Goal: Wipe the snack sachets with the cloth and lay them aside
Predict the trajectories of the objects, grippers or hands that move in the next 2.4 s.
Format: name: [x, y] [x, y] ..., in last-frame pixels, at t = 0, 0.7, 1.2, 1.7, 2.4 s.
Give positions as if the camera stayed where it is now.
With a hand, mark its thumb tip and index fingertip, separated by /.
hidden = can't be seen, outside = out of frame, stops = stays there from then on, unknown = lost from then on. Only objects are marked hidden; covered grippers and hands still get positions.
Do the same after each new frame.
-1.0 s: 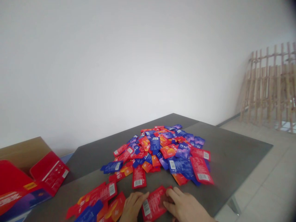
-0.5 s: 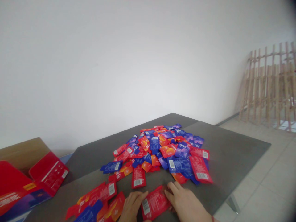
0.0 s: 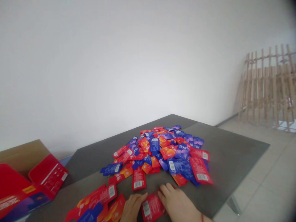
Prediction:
red snack sachet: [154, 205] [157, 204] [155, 204] [156, 199] [153, 205]
right hand: [165, 201]/[160, 196] [175, 207]/[171, 199] [168, 202]/[167, 200] unknown

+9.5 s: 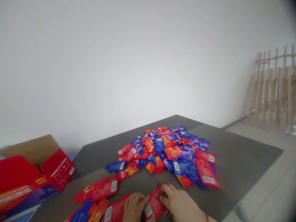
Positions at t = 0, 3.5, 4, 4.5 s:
red snack sachet: [155, 204] [155, 195] [154, 202] [156, 198]
right hand: [164, 208]/[161, 204] [151, 212]/[150, 207] [163, 197]/[158, 194] [158, 209]/[158, 204]

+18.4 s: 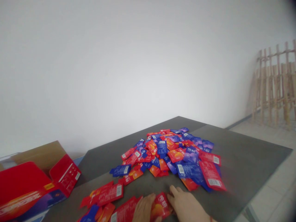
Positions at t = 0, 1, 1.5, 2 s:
right hand: [175, 201]/[168, 200] [159, 207]/[154, 207] [175, 202]/[167, 200] [175, 208]/[168, 202]

